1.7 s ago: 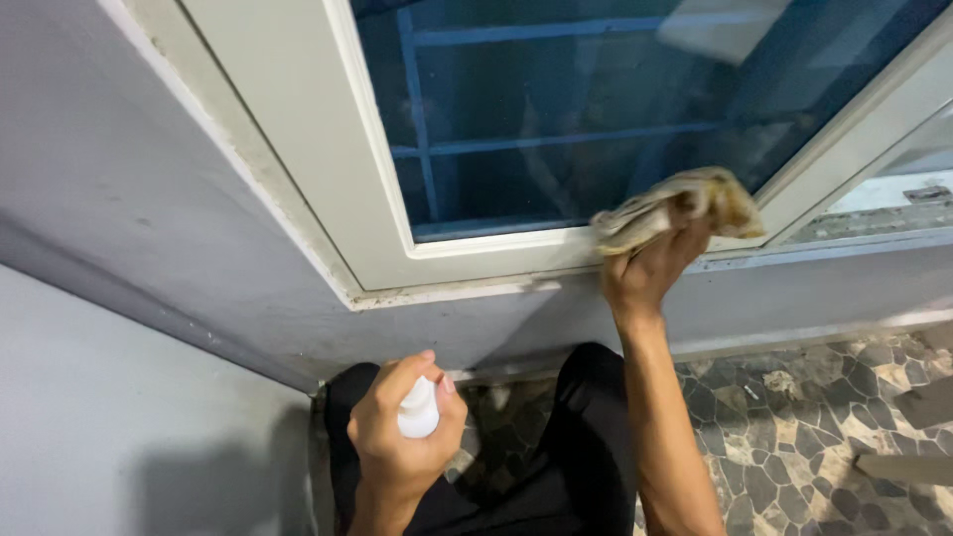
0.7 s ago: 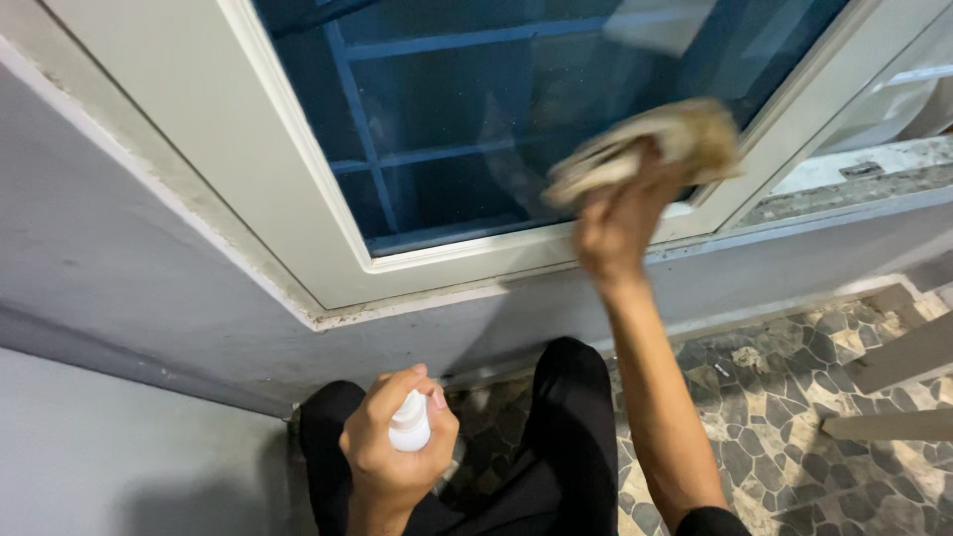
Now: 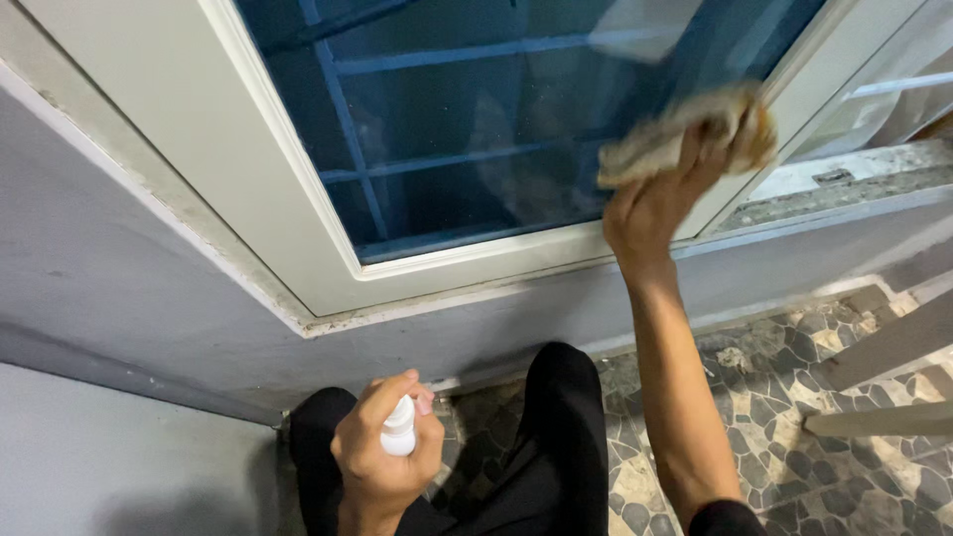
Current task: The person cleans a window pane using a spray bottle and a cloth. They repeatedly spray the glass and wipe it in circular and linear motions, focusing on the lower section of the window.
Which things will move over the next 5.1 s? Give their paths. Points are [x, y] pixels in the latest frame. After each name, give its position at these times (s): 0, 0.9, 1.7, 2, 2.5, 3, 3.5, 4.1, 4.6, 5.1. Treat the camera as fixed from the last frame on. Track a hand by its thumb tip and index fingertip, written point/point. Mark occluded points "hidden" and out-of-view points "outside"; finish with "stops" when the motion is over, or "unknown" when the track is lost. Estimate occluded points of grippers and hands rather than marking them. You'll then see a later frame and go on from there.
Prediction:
white spray bottle: [398, 426] [407, 431] [404, 441] [401, 437] [385, 438] [406, 448] [385, 444] [366, 473] [377, 468] [400, 468]
cream cloth with yellow stripes: [691, 134] [664, 116] [661, 146] [639, 156] [673, 112] [667, 113] [562, 81] [466, 198] [508, 147] [471, 186]
left hand: [423, 397]/[405, 372] [433, 399]/[416, 378] [429, 407]/[413, 389] [428, 406]/[409, 383] [408, 406]/[391, 384] [430, 419]/[417, 392] [410, 416]/[392, 390] [396, 440]/[376, 415] [403, 433]/[386, 409] [428, 441]/[411, 411]
right hand: [638, 163]/[699, 117] [613, 169]/[664, 113] [621, 173]/[674, 120] [613, 182]/[645, 133] [616, 154]/[671, 103] [595, 155]/[665, 104] [526, 147]/[536, 93] [445, 248]/[446, 208] [474, 202]/[492, 153] [451, 223]/[461, 172]

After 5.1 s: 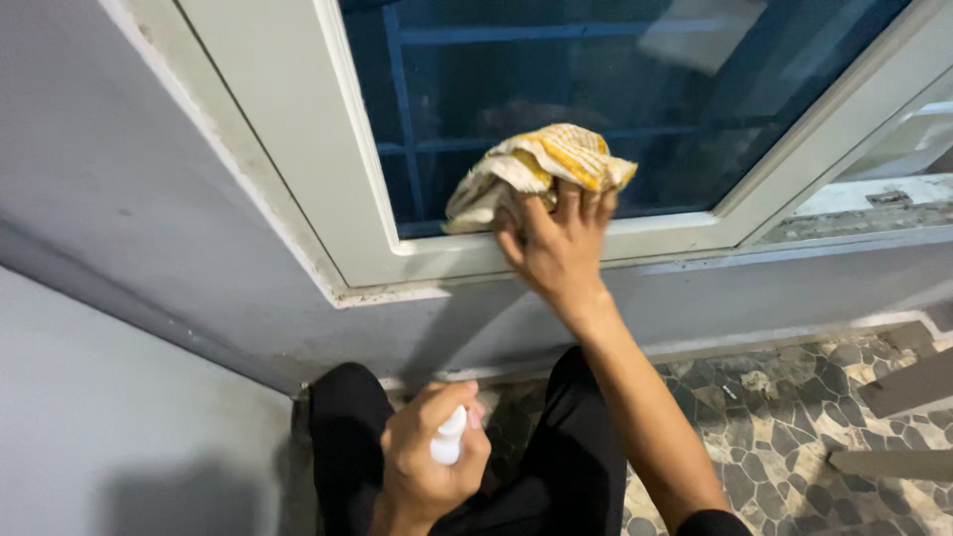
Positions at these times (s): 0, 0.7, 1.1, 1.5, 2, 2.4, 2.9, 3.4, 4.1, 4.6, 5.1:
white spray bottle: [448, 435] [429, 404] [390, 369] [448, 252] [473, 224] [475, 229] [456, 269] [450, 313] [471, 320] [450, 355] [441, 393]
cream cloth with yellow stripes: [539, 173] [538, 154] [665, 136] [575, 157] [576, 178] [577, 197] [617, 198] [612, 207] [531, 179] [555, 193] [709, 182]
left hand: [474, 414]/[466, 381] [453, 376]/[441, 351] [409, 338]/[386, 314] [452, 226]/[453, 189] [481, 205]/[478, 167] [484, 211]/[479, 173] [467, 245]/[461, 212] [462, 287]/[458, 258] [485, 297]/[482, 265] [464, 330]/[461, 299] [457, 361]/[448, 335]
right hand: [512, 208]/[533, 157] [500, 213]/[520, 170] [593, 182]/[651, 136] [532, 201]/[579, 147] [543, 226]/[574, 176] [543, 240]/[570, 189] [581, 231]/[617, 184] [573, 234]/[605, 189] [502, 219]/[514, 186] [524, 226]/[535, 180] [665, 199]/[719, 166]

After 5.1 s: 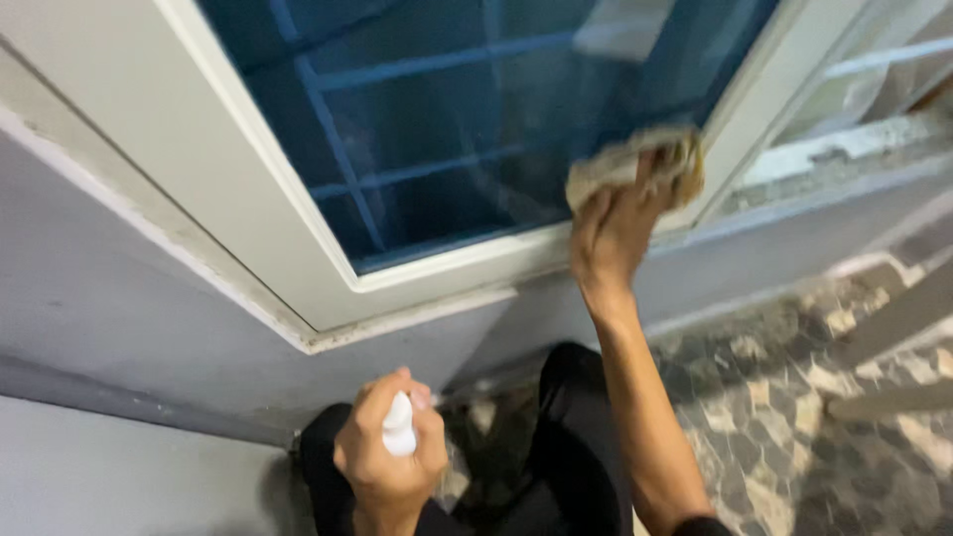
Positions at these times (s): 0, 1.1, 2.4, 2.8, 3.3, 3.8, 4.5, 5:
white spray bottle: [398, 424] [358, 264] [367, 353] [358, 355] [353, 375] [344, 391] [331, 407] [329, 413]
cream cloth with yellow stripes: [637, 170] [603, 220] [408, 162] [436, 186] [405, 223] [495, 180] [350, 144] [360, 160]
left hand: [412, 388]/[395, 365] [375, 231]/[340, 213] [390, 328]/[347, 298] [369, 325]/[348, 293] [368, 345]/[350, 313] [362, 358]/[344, 325] [351, 366]/[323, 343] [352, 373]/[325, 345]
right hand: [600, 192]/[643, 152] [577, 250]/[601, 210] [369, 232]/[386, 192] [406, 243]/[417, 217] [387, 268]/[379, 244] [454, 234]/[454, 187] [336, 226]/[328, 196] [356, 235]/[348, 215]

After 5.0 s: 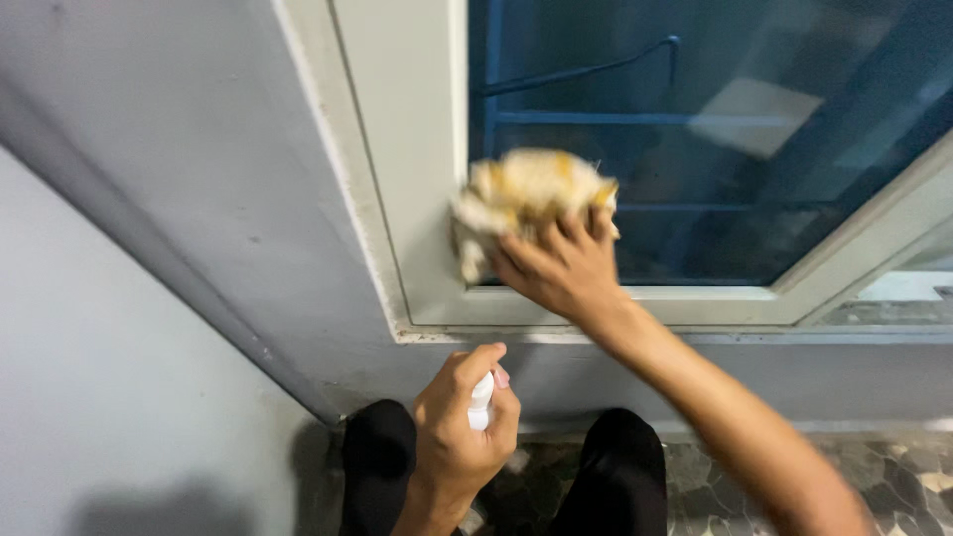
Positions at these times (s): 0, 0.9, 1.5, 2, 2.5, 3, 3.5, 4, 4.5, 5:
white spray bottle: [479, 402] [479, 415] [475, 422] [475, 410] [503, 416] [529, 418] [528, 425] [528, 416] [526, 418] [532, 427]
cream cloth with yellow stripes: [530, 197] [523, 253] [661, 259] [646, 242] [680, 274] [625, 296] [739, 265] [675, 293] [772, 281] [703, 298]
left hand: [499, 374]/[496, 344] [497, 388]/[495, 357] [497, 392]/[493, 366] [495, 383]/[490, 358] [523, 389]/[520, 367] [549, 390]/[549, 368] [551, 397]/[547, 377] [549, 391]/[550, 368] [547, 392]/[546, 370] [556, 402]/[552, 378]
right hand: [503, 257]/[507, 239] [513, 286]/[517, 272] [615, 280]/[649, 244] [599, 270]/[636, 231] [622, 301]/[682, 271] [611, 310]/[649, 275] [689, 287]/[735, 253] [635, 314]/[678, 273] [722, 292]/[780, 267] [649, 315]/[701, 283]

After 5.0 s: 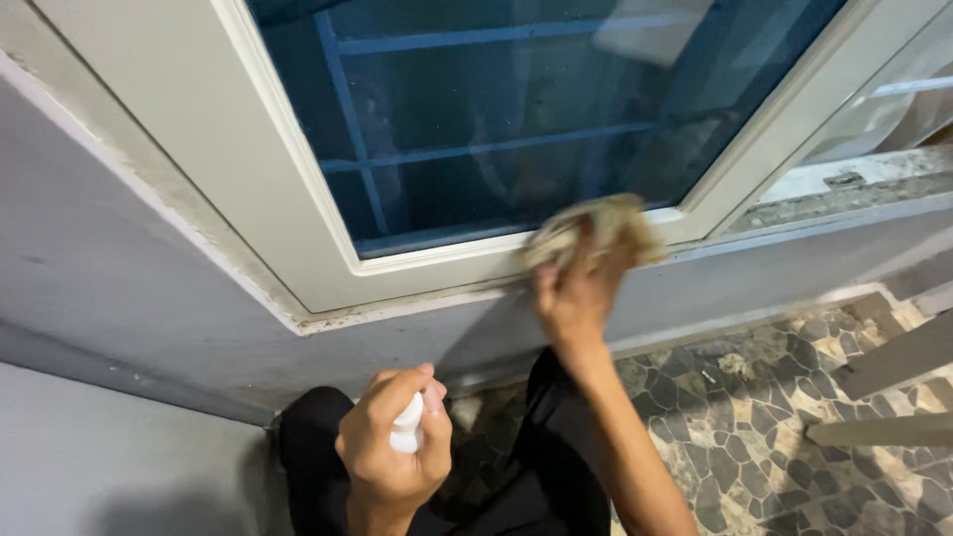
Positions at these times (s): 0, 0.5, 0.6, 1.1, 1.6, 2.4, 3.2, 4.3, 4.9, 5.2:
white spray bottle: [405, 423] [415, 441] [412, 449] [393, 463] [393, 456] [408, 303] [556, 252] [427, 406] [381, 426] [370, 429]
cream cloth with yellow stripes: [593, 232] [574, 245] [623, 236] [642, 214] [534, 244] [583, 227] [634, 220] [482, 216] [618, 182] [484, 212]
left hand: [434, 386]/[418, 364] [442, 407]/[426, 386] [443, 411]/[428, 391] [421, 426]/[404, 408] [422, 416]/[400, 399] [425, 269]/[406, 257] [574, 227]/[572, 195] [438, 372]/[420, 357] [388, 391]/[364, 383] [401, 390]/[377, 382]
right hand: [544, 260]/[589, 217] [544, 279]/[565, 242] [591, 260]/[621, 222] [602, 234]/[649, 201] [525, 265]/[550, 222] [540, 256]/[588, 211] [563, 252]/[617, 213] [469, 259]/[480, 223] [582, 206]/[632, 172] [473, 255]/[472, 213]

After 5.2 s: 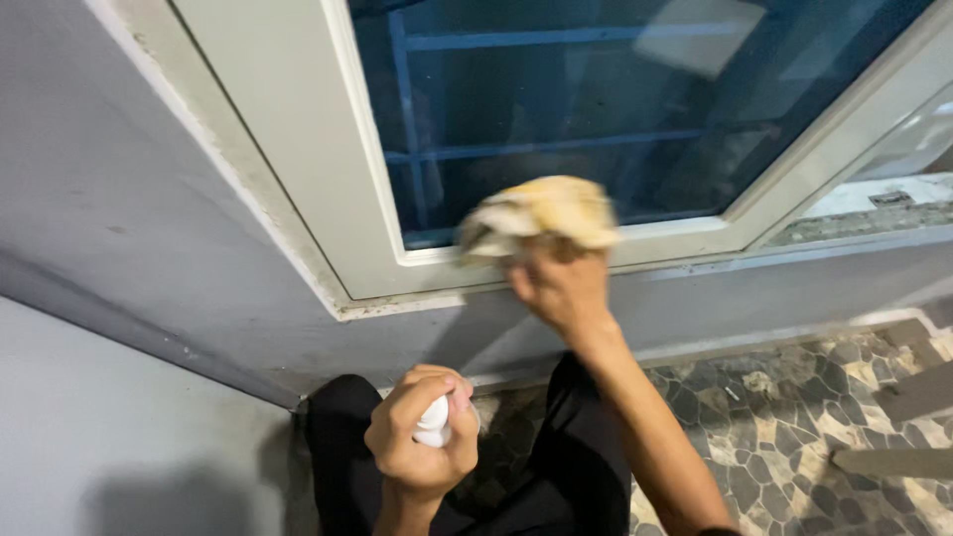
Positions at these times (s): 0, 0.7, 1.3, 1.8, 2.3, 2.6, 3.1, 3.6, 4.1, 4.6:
white spray bottle: [432, 421] [443, 313] [467, 292] [413, 322] [431, 349] [429, 371] [447, 393] [475, 384] [488, 388] [498, 389]
cream cloth with yellow stripes: [538, 216] [651, 191] [640, 200] [706, 148] [659, 152] [655, 228] [625, 242] [622, 247] [531, 253] [578, 244]
left hand: [461, 386]/[441, 375] [464, 276]/[451, 270] [484, 280]/[456, 264] [440, 311]/[386, 277] [464, 336]/[413, 302] [457, 355]/[421, 329] [476, 382]/[434, 353] [505, 372]/[469, 339] [514, 379]/[483, 348] [525, 378]/[498, 348]
right hand: [522, 257]/[526, 216] [598, 217]/[661, 178] [589, 227]/[643, 186] [614, 190]/[684, 155] [596, 192]/[635, 142] [606, 258]/[625, 222] [592, 258]/[610, 227] [594, 263]/[610, 237] [503, 297]/[521, 266] [545, 279]/[562, 246]

